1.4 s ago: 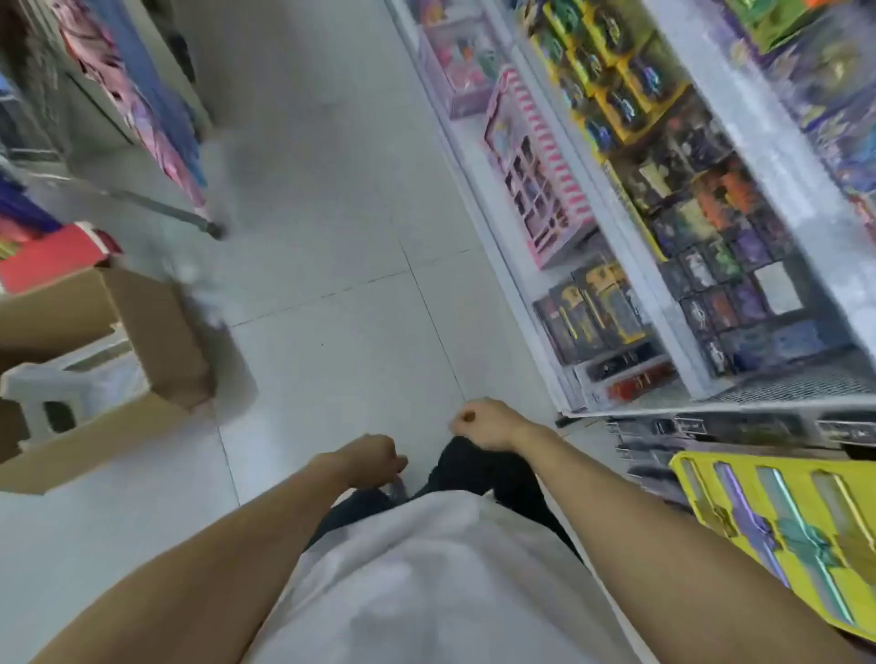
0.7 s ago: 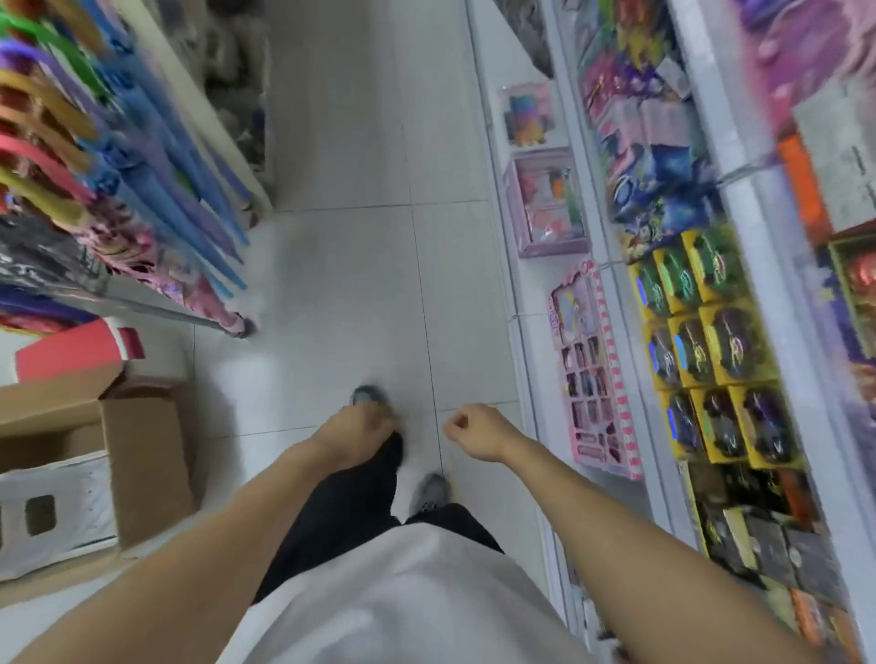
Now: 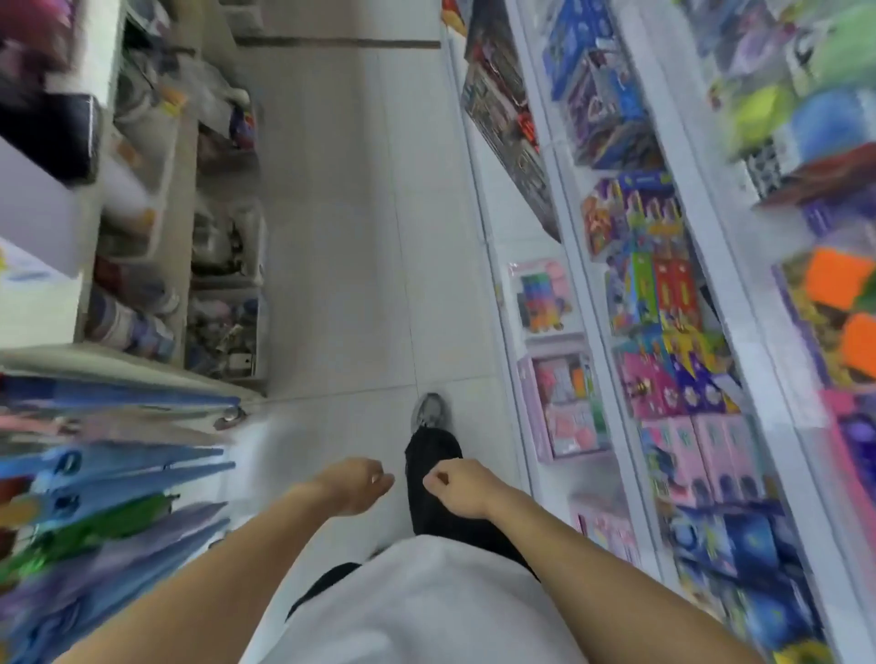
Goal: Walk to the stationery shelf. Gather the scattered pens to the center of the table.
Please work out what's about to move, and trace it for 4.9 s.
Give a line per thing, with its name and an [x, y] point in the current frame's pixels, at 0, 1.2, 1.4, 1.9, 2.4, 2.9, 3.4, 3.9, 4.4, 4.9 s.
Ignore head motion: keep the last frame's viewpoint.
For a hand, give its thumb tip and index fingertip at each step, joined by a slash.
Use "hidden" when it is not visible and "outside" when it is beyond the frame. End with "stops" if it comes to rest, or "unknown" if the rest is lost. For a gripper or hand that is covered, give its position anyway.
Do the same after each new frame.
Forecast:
left hand: [390, 472]/[376, 484] outside outside outside outside outside outside outside outside outside
right hand: [428, 478]/[435, 493] outside outside outside outside outside outside outside outside outside

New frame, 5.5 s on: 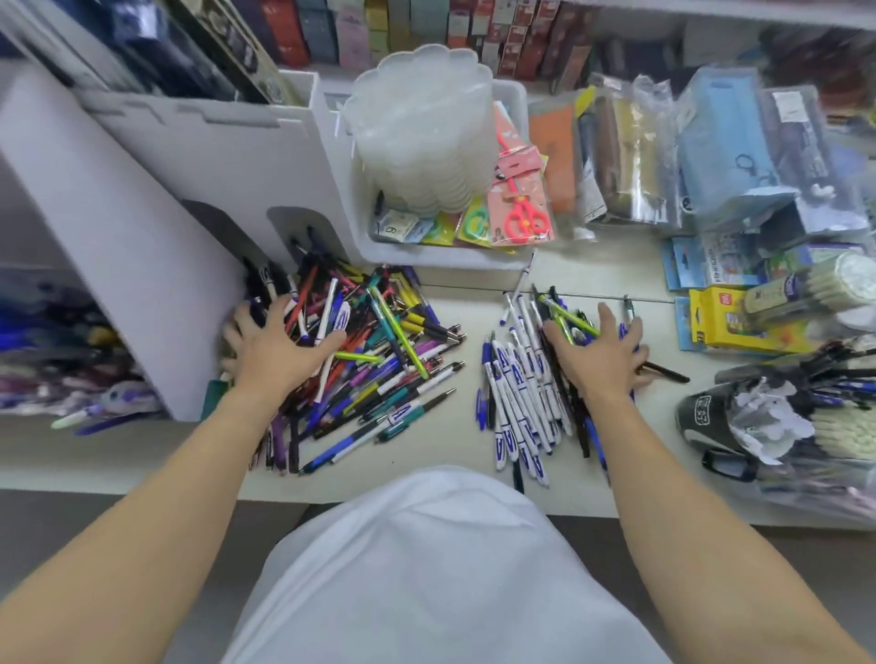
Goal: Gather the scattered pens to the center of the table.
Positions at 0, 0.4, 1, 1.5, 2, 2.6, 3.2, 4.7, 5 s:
pile of mostly white and blue pens: [541, 383] [520, 384] [494, 385] [481, 386] [485, 383] [475, 382] [454, 367] [455, 374] [448, 374]
teal and black pen: [628, 315] [628, 315] [628, 315] [628, 315] [628, 315] [628, 315] [628, 315] [507, 324] [501, 316]
left hand: [342, 333]/[284, 298] [355, 329]/[303, 297] [345, 344]/[279, 302] [343, 342]/[277, 301] [317, 374]/[249, 351] [333, 383]/[262, 360] [357, 385]/[284, 362] [344, 323]/[300, 297] [351, 320]/[311, 298]
right hand: [547, 323]/[597, 312] [521, 333]/[565, 324] [554, 344]/[589, 339] [501, 356]/[530, 337] [483, 399]/[552, 348] [436, 425]/[529, 358] [416, 411]/[493, 344] [476, 340]/[504, 321] [447, 345]/[487, 318]

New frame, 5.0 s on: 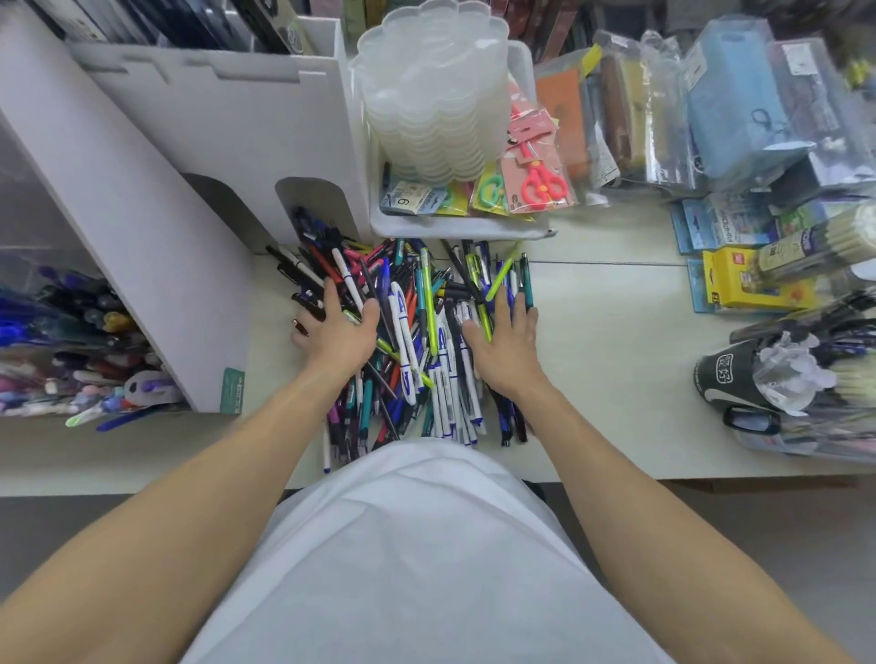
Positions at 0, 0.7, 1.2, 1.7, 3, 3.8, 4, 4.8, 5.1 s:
pile of mostly white and blue pens: [468, 349] [470, 347] [476, 350] [479, 339] [504, 339] stops
teal and black pen: [527, 285] [547, 296] [533, 282] [549, 299] stops
left hand: [368, 298]/[323, 278] [328, 320]/[285, 326] [328, 334]/[275, 314] [339, 346]/[280, 323] [411, 351]/[380, 337] [398, 348]/[389, 338] [394, 346]/[392, 341] [396, 328]/[384, 311] [491, 335]/[471, 324]
right hand: [468, 319]/[504, 290] [469, 359]/[492, 316] [475, 305]/[503, 283] [427, 377]/[475, 338] [422, 352]/[443, 350] [395, 352]/[430, 357] [416, 349]/[438, 360] [450, 322]/[475, 337] [455, 320]/[475, 343]

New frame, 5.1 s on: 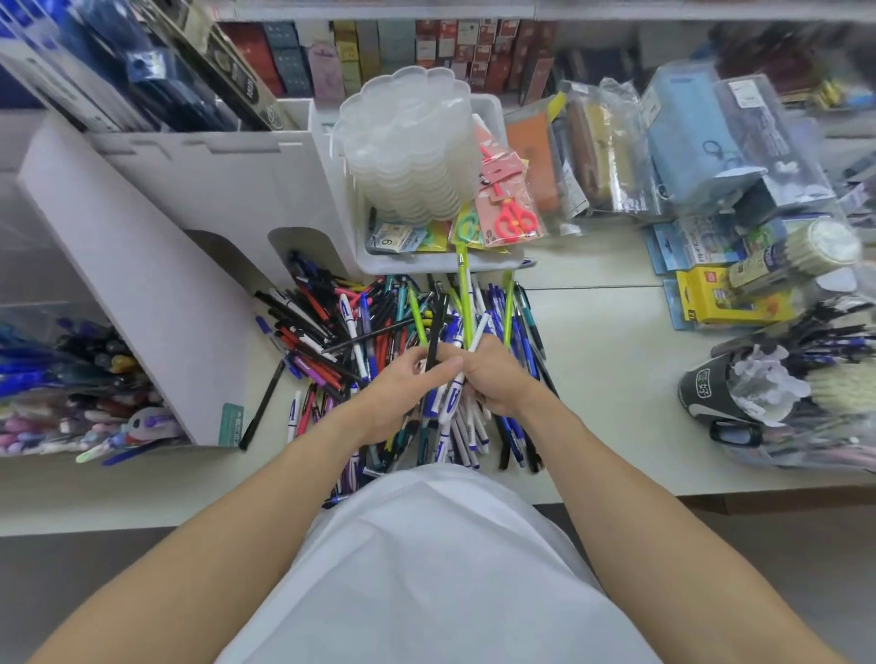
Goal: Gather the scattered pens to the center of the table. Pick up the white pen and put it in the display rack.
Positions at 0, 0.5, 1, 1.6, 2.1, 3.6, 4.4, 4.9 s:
bunch of white pens with blue clips: [456, 386] [470, 371] [471, 363] [468, 350] [471, 363] [469, 408] [454, 387] [439, 377]
bunch of black, green and white pens: [435, 367] [450, 378] [455, 369] [440, 369] [447, 374] [452, 409] [436, 383] [415, 371]
left hand: [465, 360]/[450, 351] [483, 410]/[484, 410] [485, 382]/[471, 392] [467, 348]/[465, 397] [480, 365]/[480, 400] [511, 429]/[504, 430] [475, 369]/[480, 398] [447, 344]/[461, 359]
right hand: [434, 348]/[454, 368] [459, 344]/[451, 368] [487, 323]/[482, 336] [470, 365]/[467, 402] [466, 399]/[498, 412] [456, 352]/[441, 342] [482, 320]/[484, 308] [490, 344]/[491, 331]

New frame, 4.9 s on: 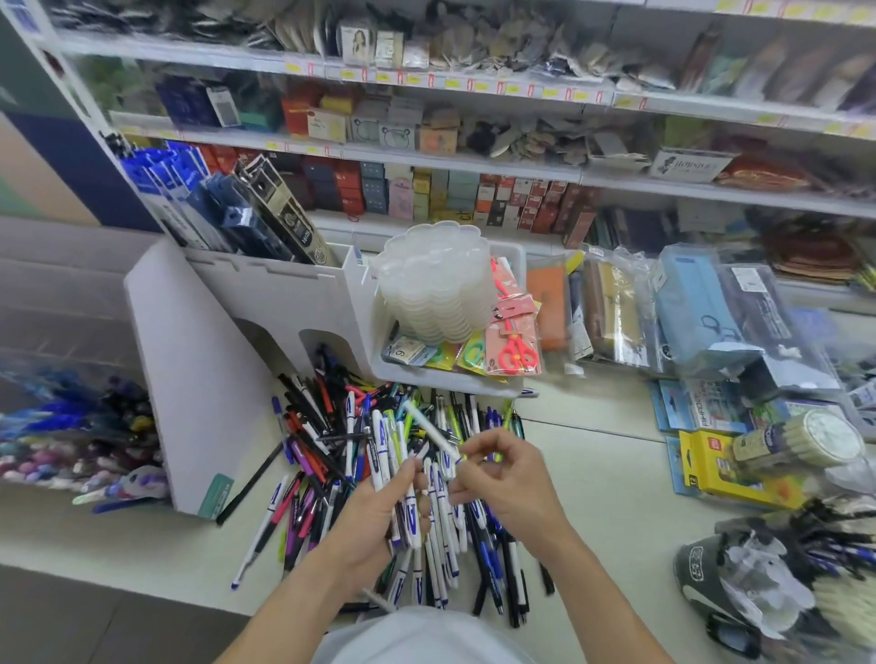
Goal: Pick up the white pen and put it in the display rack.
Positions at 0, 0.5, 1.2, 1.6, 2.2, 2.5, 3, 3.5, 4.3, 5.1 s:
bunch of white pens with blue clips: [408, 493] [426, 507] [445, 537] [461, 536] [428, 546] [364, 549] [415, 432] [402, 484] [407, 567] [391, 578]
bunch of black, green and white pens: [387, 482] [405, 492] [422, 506] [430, 504] [404, 517] [345, 519] [330, 517] [353, 523] [368, 542] [352, 563]
left hand: [422, 462]/[435, 479] [443, 475]/[451, 499] [470, 521]/[466, 530] [471, 510]/[480, 525] [444, 514]/[453, 546] [377, 518]/[389, 544] [353, 497]/[370, 514] [387, 494]/[409, 484] [396, 536]/[417, 524] [372, 578]/[394, 556]
right hand: [462, 470]/[465, 457] [439, 454]/[445, 445] [449, 469]/[441, 434] [466, 457]/[455, 424] [441, 463]/[436, 441] [379, 457]/[387, 457] [464, 425]/[470, 426] [424, 529]/[432, 532] [388, 505]/[385, 520] [385, 532]/[373, 531]

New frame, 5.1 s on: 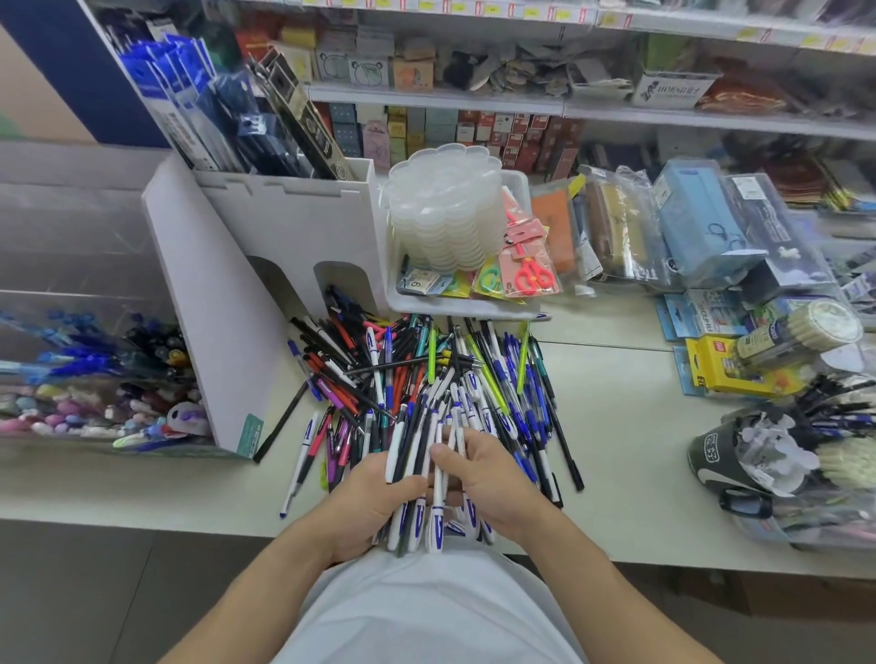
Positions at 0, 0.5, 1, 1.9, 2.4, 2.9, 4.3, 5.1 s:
bunch of white pens with blue clips: [445, 482] [459, 477] [459, 476] [450, 466] [456, 443] [409, 482] [185, 438] outside
bunch of black, green and white pens: [407, 472] [381, 472] [397, 476] [389, 462] [379, 452] [369, 466] outside outside
left hand: [428, 484]/[446, 463] [412, 467]/[417, 459] [422, 457]/[430, 469] [413, 452]/[413, 469] [412, 454]/[405, 467] [398, 514]/[392, 510] [68, 411]/[84, 422] outside
right hand: [433, 443]/[420, 445] [460, 438]/[447, 441] [413, 437]/[436, 439] [423, 414]/[433, 431] [481, 371]/[465, 400] [411, 422]/[395, 448] [224, 391]/[208, 421] outside

